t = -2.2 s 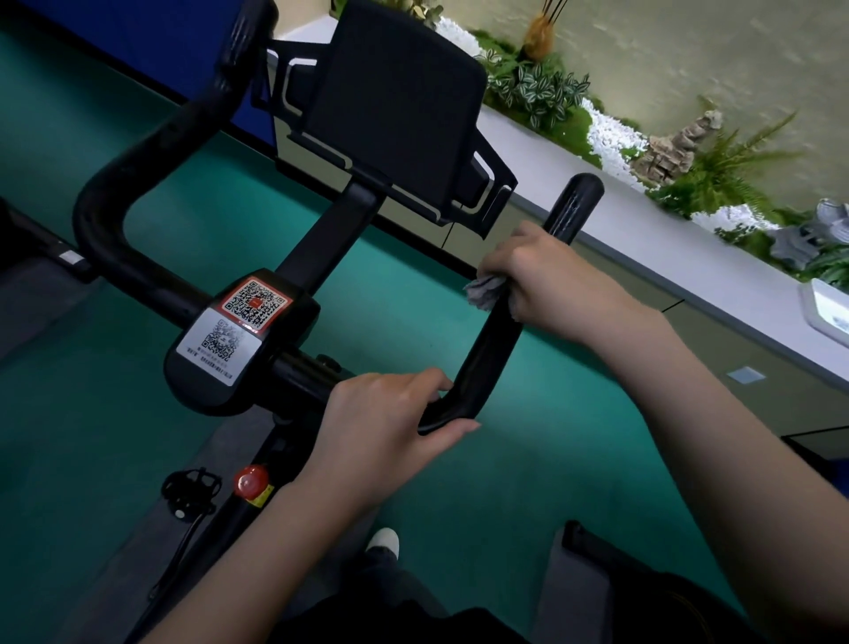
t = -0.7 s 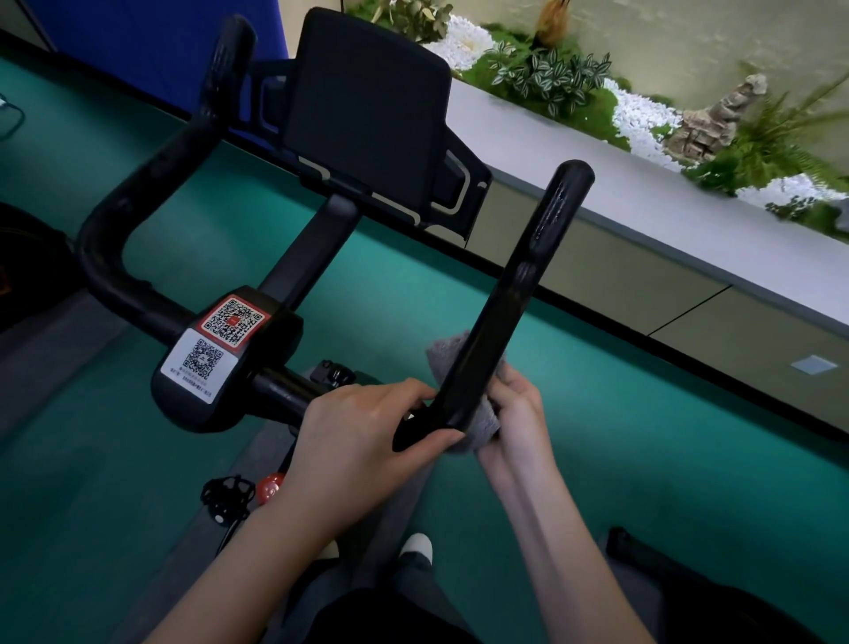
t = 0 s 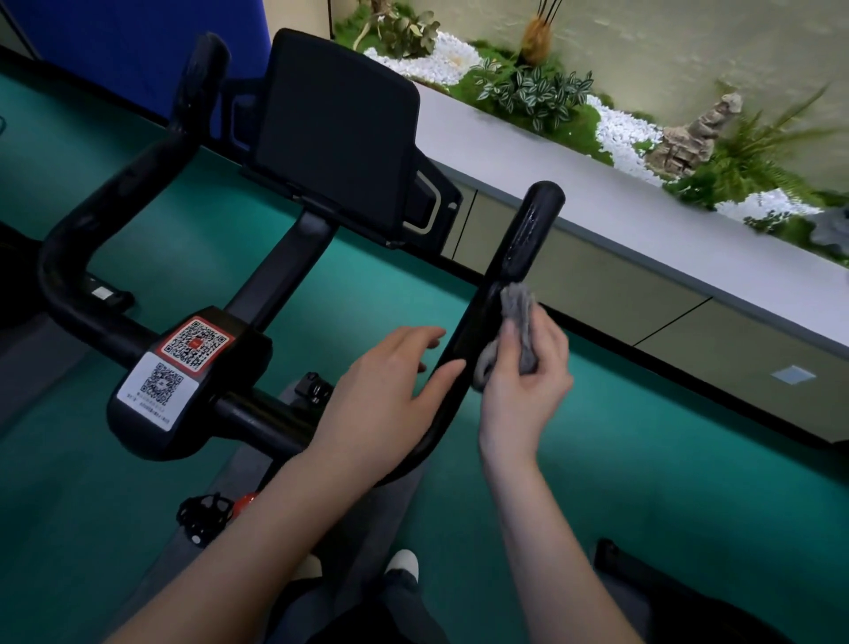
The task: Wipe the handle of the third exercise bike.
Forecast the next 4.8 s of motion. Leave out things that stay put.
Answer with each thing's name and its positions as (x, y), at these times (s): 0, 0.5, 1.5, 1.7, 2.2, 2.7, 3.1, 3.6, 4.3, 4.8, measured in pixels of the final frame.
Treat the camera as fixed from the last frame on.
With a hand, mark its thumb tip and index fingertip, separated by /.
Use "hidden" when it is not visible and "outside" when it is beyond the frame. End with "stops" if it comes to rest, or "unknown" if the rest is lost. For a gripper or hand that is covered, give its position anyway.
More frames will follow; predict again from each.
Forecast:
grey cleaning cloth: (515, 332) (481, 303) (492, 255) (504, 217) (475, 270) (498, 215) (557, 142) (574, 247) (511, 349) (569, 257)
left hand: (463, 361)/(450, 327) (483, 341)/(474, 314) (485, 340)/(472, 305) (486, 340)/(471, 305) (486, 338)/(471, 302) (486, 337)/(472, 300) (486, 337)/(474, 299) (485, 340)/(473, 301) stops
right hand: (508, 327)/(527, 300) (509, 303)/(487, 281) (509, 252)/(483, 230) (530, 225)/(504, 200) (491, 264)/(472, 257) (479, 234)/(468, 215) (543, 137)/(545, 124) (578, 226)/(573, 211) (507, 334)/(502, 316) (567, 253)/(572, 234)

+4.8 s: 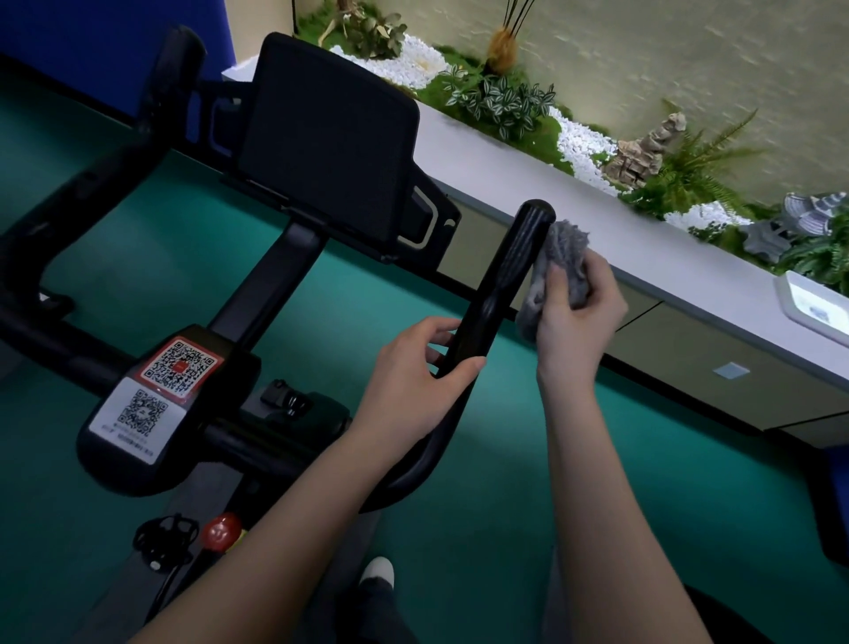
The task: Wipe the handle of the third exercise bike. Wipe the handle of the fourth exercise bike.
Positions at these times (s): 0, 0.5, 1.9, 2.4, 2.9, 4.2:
grey cleaning cloth: (558, 272) (564, 332) outside (791, 634) (737, 410) (596, 152)
left hand: (481, 355)/(467, 322) (480, 356)/(465, 324) outside/(661, 613) (593, 540)/(579, 493) (586, 401)/(565, 372) (517, 190)/(494, 180)
right hand: (557, 269)/(560, 250) (567, 325)/(570, 306) outside (793, 626)/(790, 608) (736, 403)/(733, 394) (594, 147)/(590, 144)

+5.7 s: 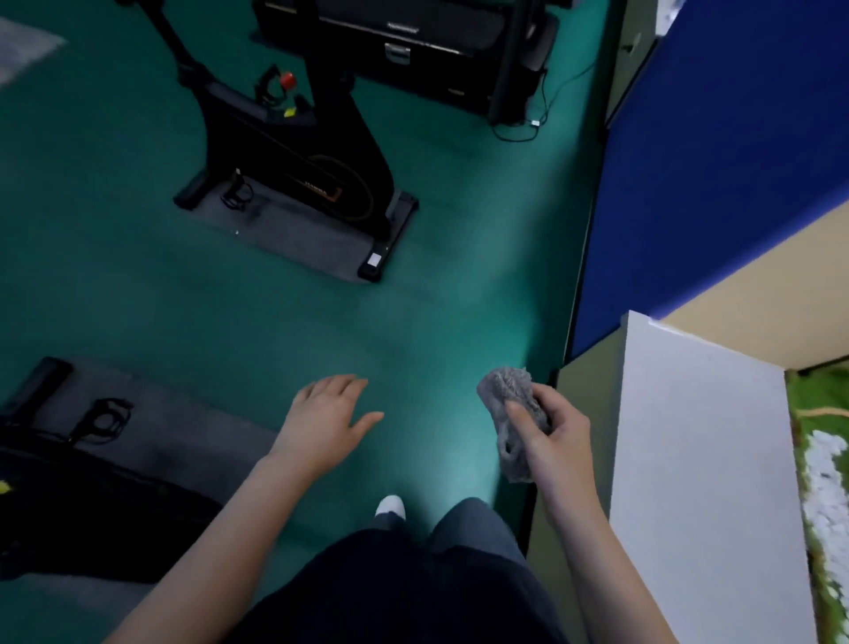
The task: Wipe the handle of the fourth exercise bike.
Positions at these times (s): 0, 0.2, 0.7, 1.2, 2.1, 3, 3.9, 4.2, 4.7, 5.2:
grey cleaning cloth: (511, 414) (494, 343) (452, 199) (361, 147) (90, 109) outside outside outside outside outside
left hand: (379, 409)/(364, 373) (371, 363)/(352, 335) (358, 250)/(327, 239) (298, 229)/(259, 227) (97, 213)/(65, 243) outside outside outside outside outside
right hand: (510, 400)/(512, 384) (491, 333)/(492, 322) (447, 196)/(442, 187) (354, 145)/(347, 139) (89, 117)/(68, 100) outside outside outside outside outside

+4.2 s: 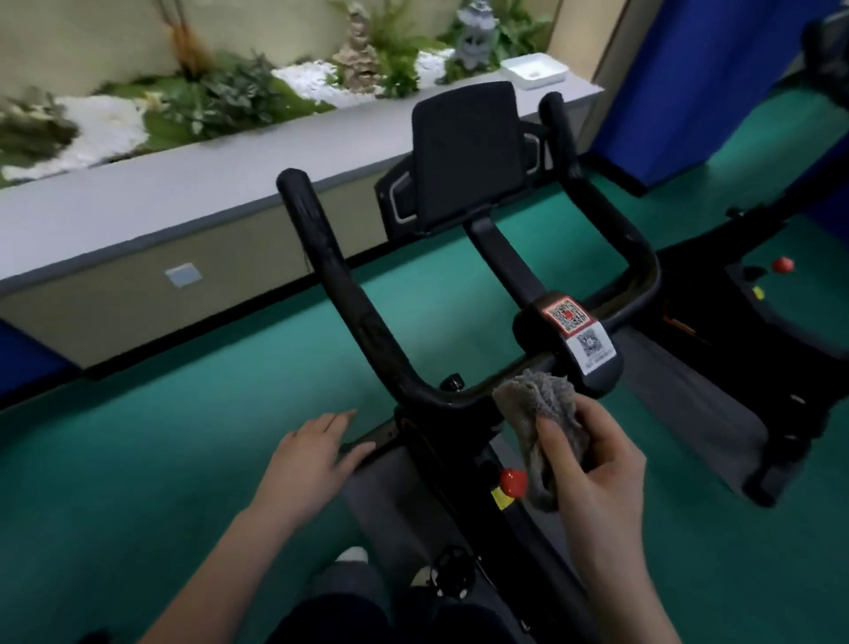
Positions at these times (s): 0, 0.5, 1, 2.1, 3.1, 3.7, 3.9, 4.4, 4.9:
grey cleaning cloth: (540, 422) (422, 292) (274, 140) (294, 191) (312, 181) (355, 268) (346, 236) (304, 211) (287, 266)
left hand: (373, 439)/(355, 403) (319, 350)/(300, 321) (315, 240)/(280, 188) (317, 251)/(277, 192) (314, 260)/(284, 194) (317, 258)/(282, 198) (317, 256)/(280, 194) (323, 266)/(308, 235) (335, 279)/(320, 263)
right hand: (539, 418)/(535, 401) (419, 291)/(411, 269) (277, 132)/(251, 122) (312, 189)/(297, 163) (324, 177)/(313, 162) (357, 270)/(338, 273) (350, 232)/(339, 212) (310, 206)/(294, 187) (292, 252)/(269, 258)

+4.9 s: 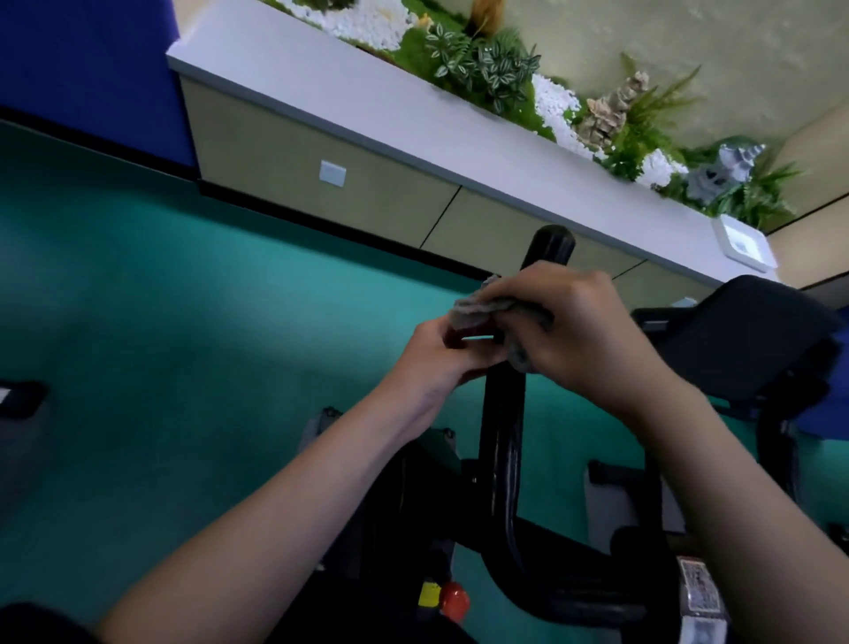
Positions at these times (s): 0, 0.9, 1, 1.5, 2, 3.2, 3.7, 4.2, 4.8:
grey cleaning cloth: (491, 316) (469, 334) (467, 311) (478, 338) (528, 382) (542, 462) (523, 464) (533, 493) (539, 510)
left hand: (511, 353)/(510, 326) (499, 377)/(499, 350) (501, 380)/(501, 351) (498, 398)/(502, 358) (489, 353)/(497, 302) (511, 376)/(523, 346) (512, 375)/(524, 345) (514, 410)/(532, 380) (509, 418)/(526, 391)
right hand: (508, 308)/(482, 296) (463, 310)/(445, 307) (465, 286)/(448, 286) (494, 323)/(477, 318) (546, 391)/(539, 357) (542, 462)/(534, 433) (527, 466)/(518, 447) (540, 485)/(529, 462) (544, 497)/(531, 487)

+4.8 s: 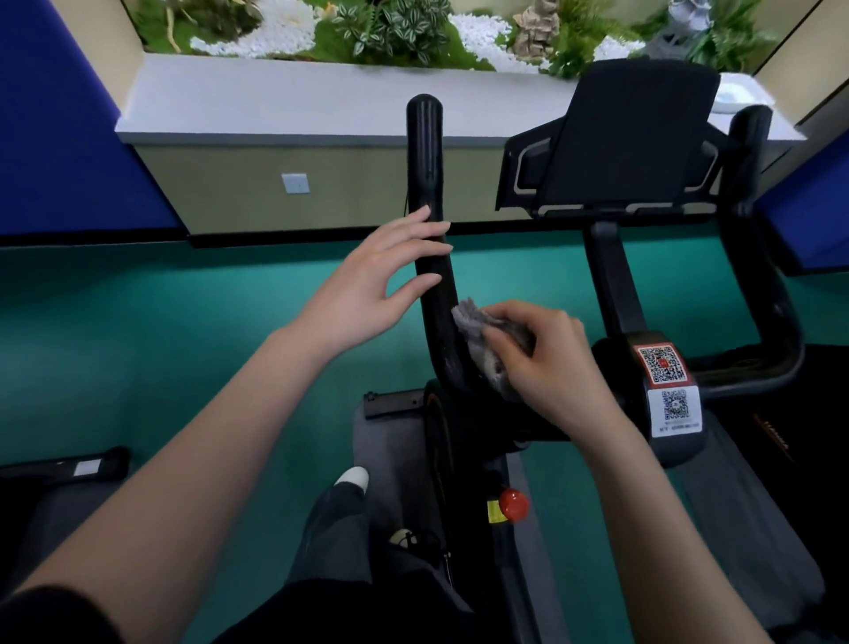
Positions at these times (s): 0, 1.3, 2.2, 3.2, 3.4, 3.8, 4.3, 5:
grey cleaning cloth: (486, 340) (516, 304) (524, 369) (574, 377) (591, 400) (607, 391) (589, 383) (548, 371)
left hand: (435, 273)/(447, 248) (419, 263)/(443, 251) stops
right hand: (485, 327)/(473, 324) (524, 294)/(513, 276) (520, 356)/(510, 353) (600, 396)/(594, 362) (611, 428)/(614, 399) (632, 411)/(622, 380) (619, 396)/(602, 361) (566, 359)/(544, 346)

